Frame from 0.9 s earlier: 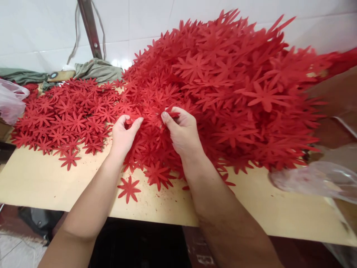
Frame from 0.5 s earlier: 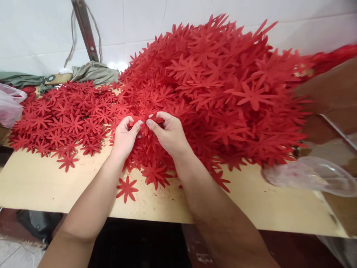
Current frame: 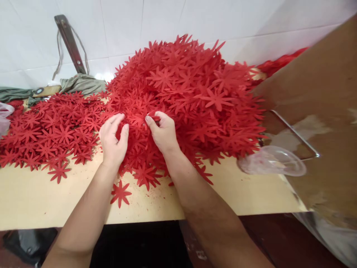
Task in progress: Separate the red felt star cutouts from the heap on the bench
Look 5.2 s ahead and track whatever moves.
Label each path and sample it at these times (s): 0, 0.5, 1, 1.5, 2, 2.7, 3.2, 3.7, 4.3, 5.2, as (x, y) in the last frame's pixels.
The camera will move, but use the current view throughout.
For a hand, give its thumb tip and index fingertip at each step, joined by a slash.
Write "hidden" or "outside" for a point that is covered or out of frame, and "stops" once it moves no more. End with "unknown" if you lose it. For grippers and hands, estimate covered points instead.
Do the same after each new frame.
red felt star cutout: (143, 121) (129, 124) (150, 110) (149, 126) (131, 126) (122, 122) hidden hidden hidden hidden
red felt star cutout: hidden hidden hidden hidden hidden hidden (136, 133) (129, 123) (131, 127) (134, 134)
red felt star cutout: hidden hidden hidden hidden hidden hidden hidden hidden (135, 121) (139, 127)
left hand: (129, 126)/(125, 116) (127, 122)/(126, 124) (120, 122)/(119, 118) (149, 128)/(144, 126) (129, 125)/(127, 132) (123, 120)/(121, 121) (121, 141)/(127, 127) (124, 123)/(124, 124) (132, 129)/(127, 130) (141, 137)/(136, 134)
right hand: (143, 116)/(147, 122) (131, 128)/(133, 128) (149, 108)/(157, 118) (143, 133)/(148, 131) (140, 122)/(144, 105) (147, 108)/(145, 103) (149, 140)/(146, 136) (134, 129)/(138, 115) (124, 134)/(133, 128) (130, 130)/(150, 138)

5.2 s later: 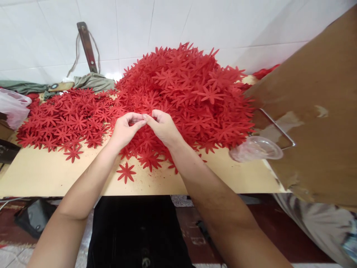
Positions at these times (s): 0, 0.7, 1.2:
red felt star cutout: (143, 118) (126, 111) hidden
red felt star cutout: (146, 117) (164, 113) (161, 117)
left hand: (148, 121)/(144, 120) (125, 112)/(124, 113) (130, 170)/(124, 137)
right hand: (140, 114)/(155, 123) (163, 112)/(168, 116) (181, 159)/(197, 135)

